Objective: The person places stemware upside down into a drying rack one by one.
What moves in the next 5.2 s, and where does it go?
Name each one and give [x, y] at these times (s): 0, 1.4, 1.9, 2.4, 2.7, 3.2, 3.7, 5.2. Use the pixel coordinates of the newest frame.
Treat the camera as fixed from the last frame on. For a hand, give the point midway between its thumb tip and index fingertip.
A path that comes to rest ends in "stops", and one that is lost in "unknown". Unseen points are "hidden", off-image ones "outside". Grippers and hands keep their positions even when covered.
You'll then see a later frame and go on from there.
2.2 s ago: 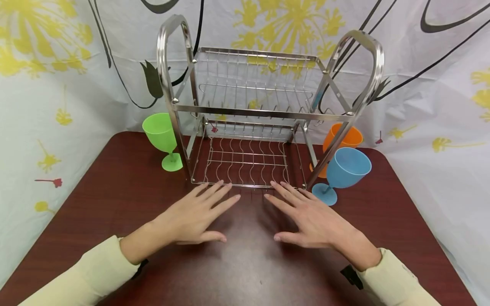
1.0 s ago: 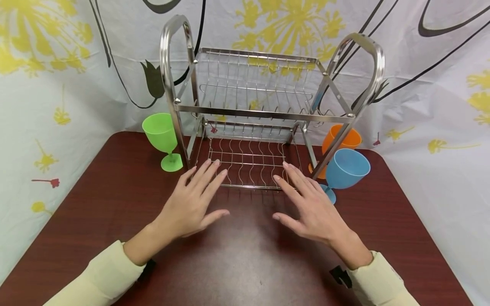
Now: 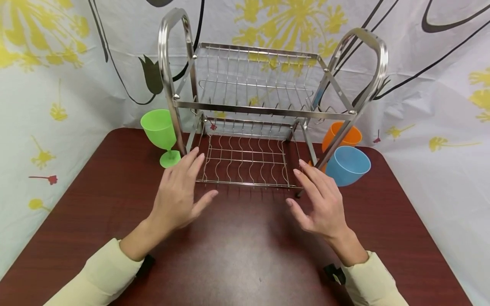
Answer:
left hand: [213, 173] [188, 156] [185, 148] [184, 141] [184, 137] [183, 133] [184, 130] [189, 131]
right hand: [296, 185] [334, 168] [345, 167] [354, 166] [357, 168] [360, 167] [360, 166] [353, 167]

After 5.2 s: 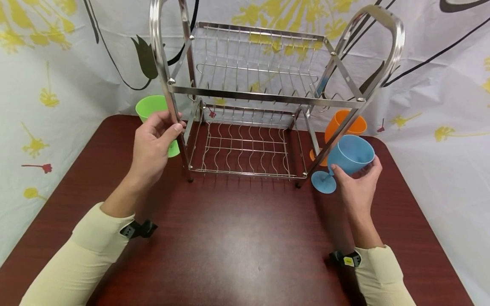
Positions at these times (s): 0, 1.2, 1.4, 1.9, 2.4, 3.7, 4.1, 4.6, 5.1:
blue plastic goblet: [345, 162] [350, 162] [351, 162] [351, 163] [350, 163] [344, 171] [340, 172] [336, 172] [333, 172]
right hand: [357, 159] [361, 159] [362, 160] [362, 160] [363, 160] [356, 169] [353, 170] [348, 171] [346, 170]

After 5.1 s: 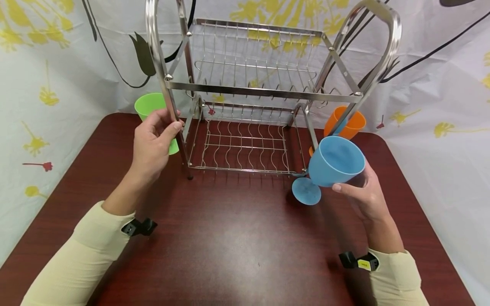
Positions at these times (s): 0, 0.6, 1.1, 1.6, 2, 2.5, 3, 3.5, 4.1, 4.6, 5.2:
blue plastic goblet: [332, 167] [326, 166] [318, 166] [314, 164] [309, 158] [308, 153] [307, 151] [298, 148] [291, 146] [283, 148] [275, 152]
left hand: [185, 118] [185, 118] [184, 117] [185, 117] [184, 118] [183, 118] [182, 117] [177, 120] [177, 123] [195, 128] [214, 133]
right hand: [344, 166] [339, 165] [329, 165] [327, 162] [322, 157] [319, 154] [317, 152] [306, 148] [299, 149] [292, 150] [280, 155]

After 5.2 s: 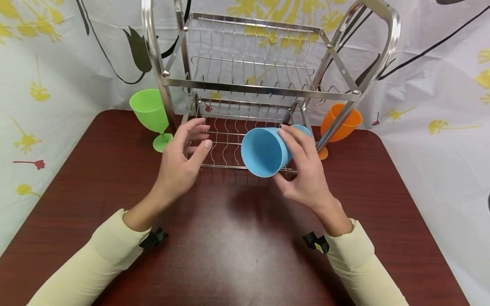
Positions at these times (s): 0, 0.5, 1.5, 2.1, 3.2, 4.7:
left hand: [212, 131] [223, 136] [238, 143] [238, 144] [238, 144] [242, 142]
right hand: [278, 153] [271, 157] [262, 159] [258, 160] [266, 158] [279, 143]

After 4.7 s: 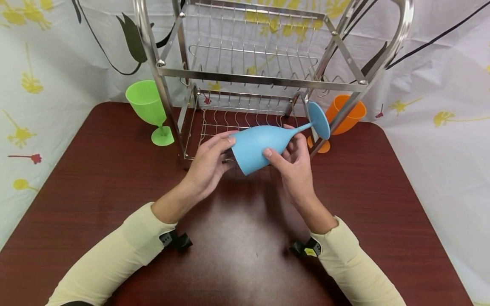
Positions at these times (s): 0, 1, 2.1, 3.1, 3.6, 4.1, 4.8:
blue plastic goblet: [269, 144] [274, 140] [279, 138] [280, 133] [280, 130] [281, 128] [282, 125]
left hand: [242, 136] [234, 133] [225, 136] [181, 117] [174, 113] [172, 109] [173, 108]
right hand: [280, 138] [287, 137] [278, 142] [282, 137] [283, 133] [285, 130] [285, 124]

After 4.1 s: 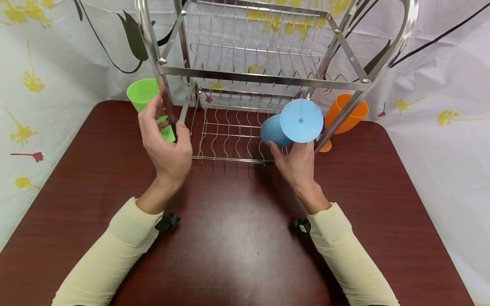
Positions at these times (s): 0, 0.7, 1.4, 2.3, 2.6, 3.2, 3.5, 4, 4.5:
right hand: [286, 129] [286, 123] [284, 119] stops

